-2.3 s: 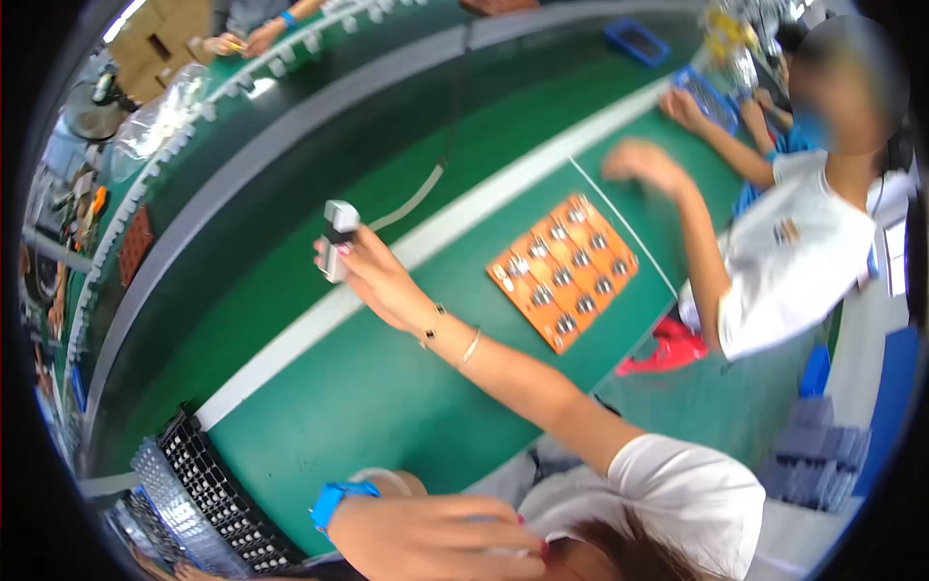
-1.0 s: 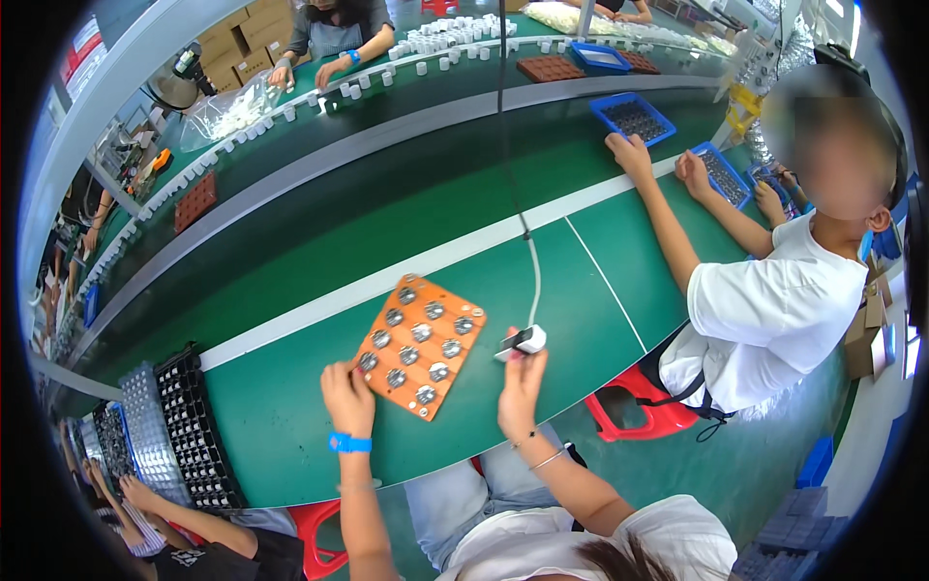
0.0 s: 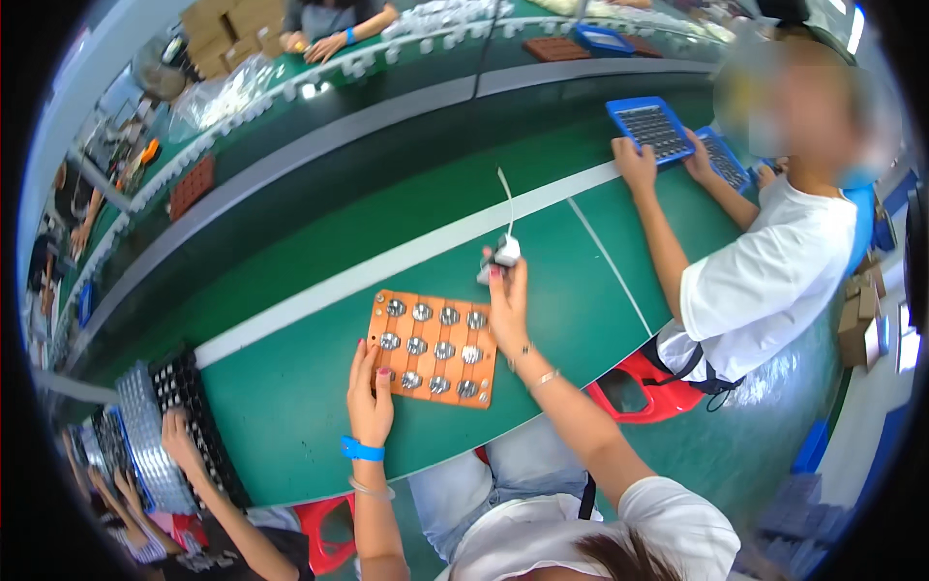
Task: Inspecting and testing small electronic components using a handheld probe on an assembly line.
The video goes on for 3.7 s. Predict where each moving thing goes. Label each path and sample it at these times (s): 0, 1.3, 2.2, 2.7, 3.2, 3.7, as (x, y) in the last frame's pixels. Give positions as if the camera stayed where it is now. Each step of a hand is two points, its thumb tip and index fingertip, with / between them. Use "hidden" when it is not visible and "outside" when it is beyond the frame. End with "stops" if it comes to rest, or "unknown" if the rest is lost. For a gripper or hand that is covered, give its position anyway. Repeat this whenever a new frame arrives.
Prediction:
white and black wired test probe: (502, 257) (430, 288) (437, 282) (477, 248) (463, 264) (490, 256)
orange component fixture board: (431, 349) (406, 325) stops
small round electronic component: (396, 308) (394, 303) hidden hidden hidden (364, 308)
small round electronic component: (422, 312) hidden (406, 298) hidden hidden hidden
small round electronic component: (450, 315) (450, 315) (450, 315) (450, 315) (448, 289) hidden
small round electronic component: (476, 320) (476, 320) (476, 320) (476, 320) (465, 301) (453, 280)
left hand: (380, 369)/(374, 348) (400, 317)/(384, 276) (412, 312)/(398, 276) (423, 303)/(417, 267) (438, 300)/(424, 260) (454, 292)/(446, 264)
right hand: (493, 270)/(498, 249) (426, 307)/(419, 276) (438, 300)/(429, 274) (473, 264)/(471, 238) (461, 281)/(456, 257) (485, 270)/(482, 246)

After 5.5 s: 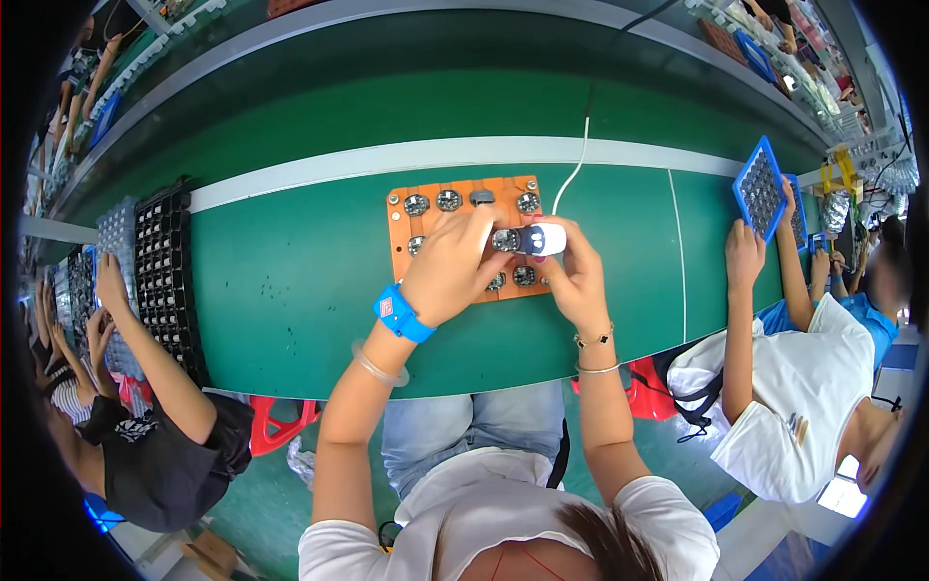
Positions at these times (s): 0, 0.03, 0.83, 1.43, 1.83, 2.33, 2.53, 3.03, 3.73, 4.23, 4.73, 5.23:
white and black wired test probe: (539, 240) (543, 239) (509, 237) (514, 237) (484, 246) (523, 275) (496, 286) (553, 265) (571, 271) (550, 286) (589, 272) (574, 275)
small round electronic component: (417, 245) (417, 245) (424, 247) (430, 248) (444, 253) (424, 252) stops
small round electronic component: (421, 293) (421, 293) (421, 293) (421, 293) (426, 294) (432, 295) (437, 294) (433, 297) hidden hidden (444, 318) (444, 318)
small round electronic component: (493, 280) (493, 280) (493, 280) (493, 280) (493, 280) (493, 280) (493, 280) (493, 280) (493, 280) (517, 291) hidden hidden
small round electronic component: (524, 275) (524, 275) (524, 275) (524, 275) (524, 275) (524, 275) (524, 275) (524, 275) (524, 275) (530, 279) (534, 282) (542, 286)
left hand: (503, 256)/(497, 228) (504, 257)/(499, 227) (478, 257)/(466, 227) (440, 261)/(433, 234) (458, 265)/(450, 221) (436, 306)/(431, 277) (447, 309)/(438, 276) (457, 303)/(457, 271) (476, 299)/(480, 265) (516, 302)/(520, 266) (530, 291)/(540, 267) (538, 298)/(543, 263)
right hand: (538, 251)/(541, 219) (536, 251)/(539, 220) (512, 253)/(510, 219) (513, 252)/(515, 219) (488, 259)/(486, 227) (516, 292)/(521, 257) (496, 300)/(495, 268) (541, 284)/(547, 252) (561, 286)/(568, 252) (543, 297)/(546, 262) (582, 285)/(586, 253) (571, 289)/(572, 257)

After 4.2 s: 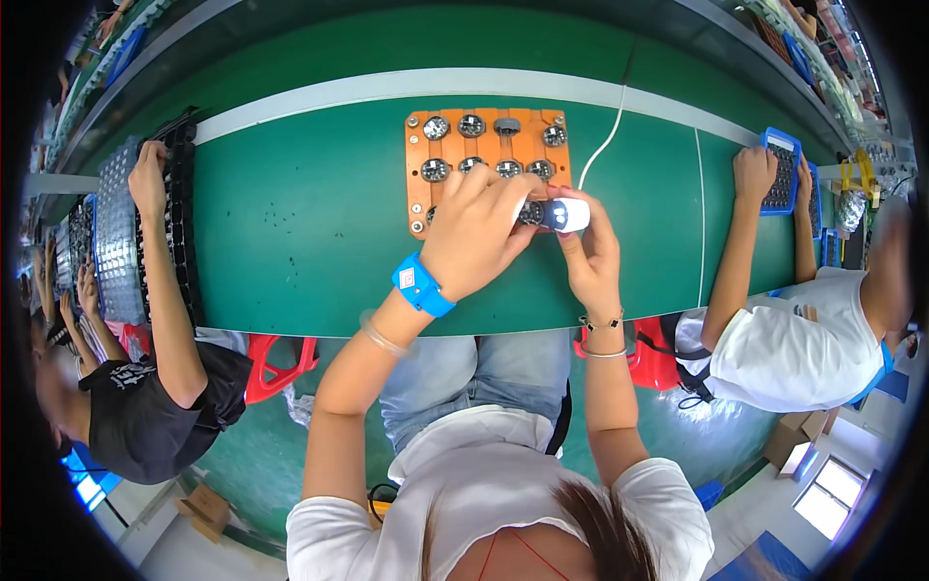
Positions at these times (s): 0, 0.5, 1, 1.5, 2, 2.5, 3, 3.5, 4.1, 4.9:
white and black wired test probe: (563, 215) (604, 206) (588, 207) (609, 207) (593, 255) (584, 257) (583, 259) (549, 199) (506, 66) (496, 62)
orange component fixture board: (488, 171) (488, 171) (488, 171) (488, 171) (494, 172) (494, 99) (482, 8) outside outside outside
left hand: (528, 228)/(535, 188) (541, 221)/(554, 195) (550, 227)/(558, 189) (535, 216)/(541, 180) (500, 222)/(458, 155) (498, 156)/(454, 81) (492, 52)/outside (464, 63)/(431, 25) (485, 77)/(479, 58) (481, 91)/(477, 63)
right hand: (556, 226)/(560, 191) (596, 218)/(601, 187) (585, 221)/(587, 189) (597, 220)/(606, 189) (589, 261)/(600, 239) (583, 264)/(591, 241) (564, 285)/(568, 261) (539, 214)/(548, 189) (504, 78)/(508, 65) (492, 69)/(496, 59)

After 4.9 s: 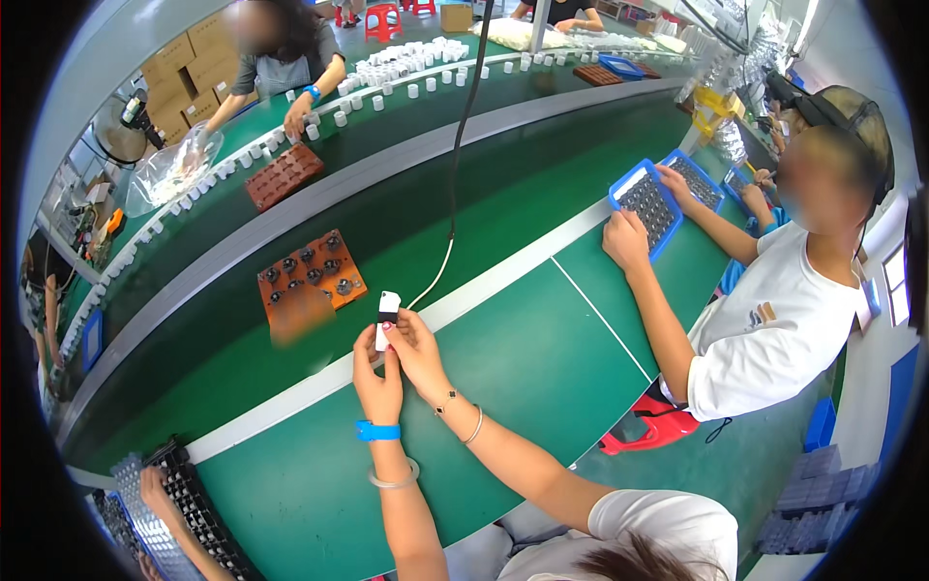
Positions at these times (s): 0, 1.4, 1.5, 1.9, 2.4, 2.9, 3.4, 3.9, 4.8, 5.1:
white and black wired test probe: (386, 317) (360, 336) (358, 336) (349, 338) (342, 340) (319, 350) (298, 490) (426, 461) (429, 370) (441, 370)
blue plastic tray of components: (646, 209) (646, 209) (646, 209) (646, 209) (646, 209) (646, 209) (493, 364) (480, 371) (387, 440) (387, 440)
left hand: (389, 348)/(373, 326) (369, 363)/(351, 343) (366, 362)/(348, 344) (357, 364)/(339, 345) (349, 366)/(333, 347) (316, 374)/(315, 357) (413, 323)/(415, 319) (396, 369)/(399, 358) (341, 464)/(331, 451) (405, 405)/(400, 396)
right hand: (386, 326)/(385, 311) (364, 349)/(359, 327) (362, 349)/(357, 327) (352, 351)/(347, 332) (345, 352)/(340, 333) (314, 371)/(315, 344) (314, 507)/(294, 467) (419, 482)/(421, 440) (429, 390)/(428, 359) (438, 386)/(437, 358)

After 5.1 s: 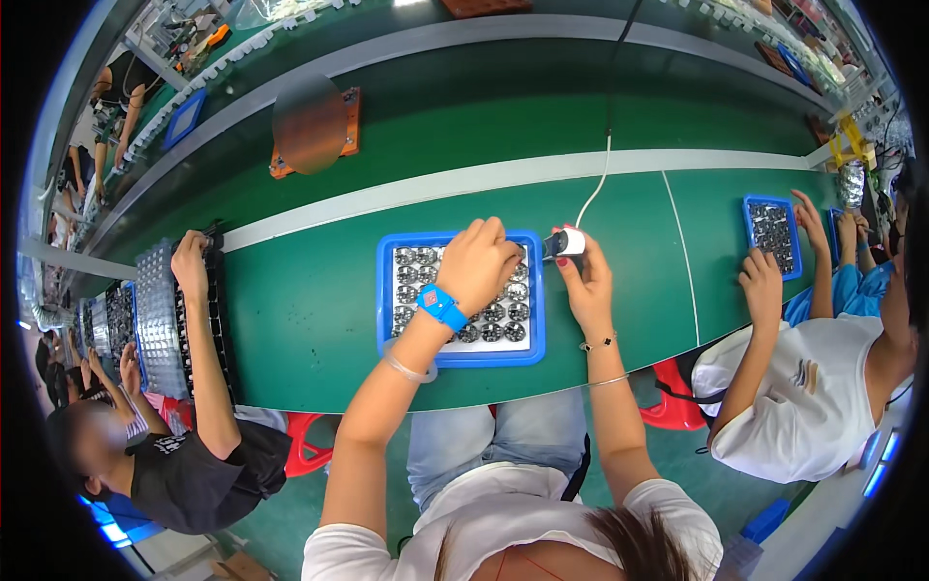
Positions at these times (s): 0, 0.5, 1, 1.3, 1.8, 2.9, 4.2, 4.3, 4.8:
white and black wired test probe: (565, 244) (573, 243) (563, 258) (561, 257) (568, 252) (576, 274) (564, 294) (571, 290) (577, 314)
left hand: (516, 264)/(515, 253) (526, 259)/(525, 252) (530, 278)/(528, 267) (535, 272)/(538, 263) (539, 269)/(542, 263) (533, 287)/(531, 276) (538, 308)/(534, 301) (535, 306)/(529, 300) (528, 334)/(525, 326)
right hand: (556, 258)/(564, 230) (564, 258)/(571, 232) (557, 272)/(562, 244) (556, 271)/(561, 243) (561, 266)/(565, 241) (570, 287)/(575, 262) (559, 305)/(562, 279) (568, 300)/(573, 272) (570, 325)/(576, 300)

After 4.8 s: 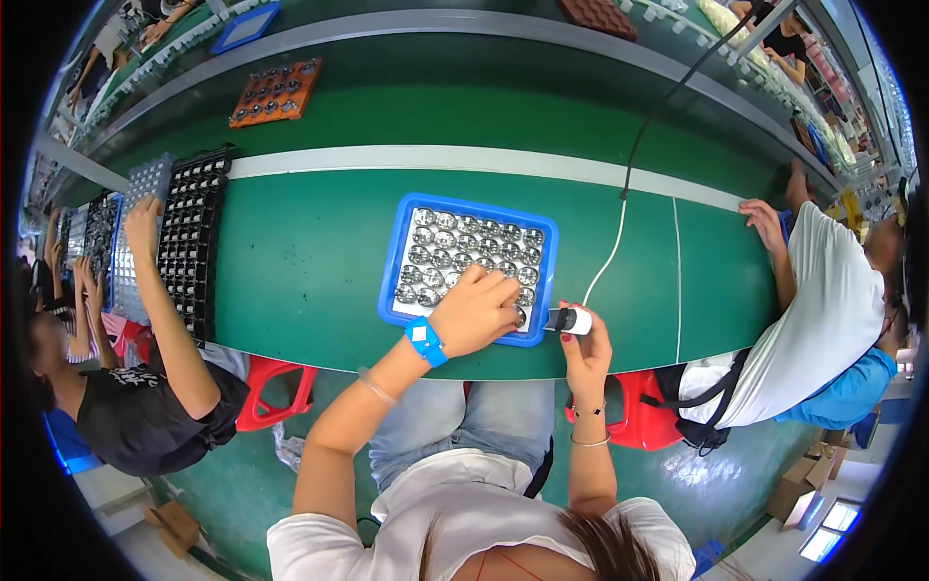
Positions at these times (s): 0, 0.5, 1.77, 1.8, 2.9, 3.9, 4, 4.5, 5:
white and black wired test probe: (569, 321) (562, 316) (553, 295) (550, 295) (566, 266) (588, 237) (586, 234) (550, 228) (559, 224)
left hand: (516, 332)/(515, 323) (526, 329)/(529, 317) (507, 301)/(501, 291) (508, 302)/(504, 292) (512, 281)/(510, 275) (513, 259)/(506, 254) (516, 249)/(508, 243) (519, 243)/(516, 237) (496, 236)/(493, 228)
right hand: (561, 331)/(571, 306) (555, 328)/(565, 301) (547, 308)/(558, 280) (545, 307)/(555, 280) (563, 280)/(571, 254) (584, 249)/(593, 227) (580, 247)/(590, 223) (544, 246)/(552, 219) (553, 238)/(563, 212)

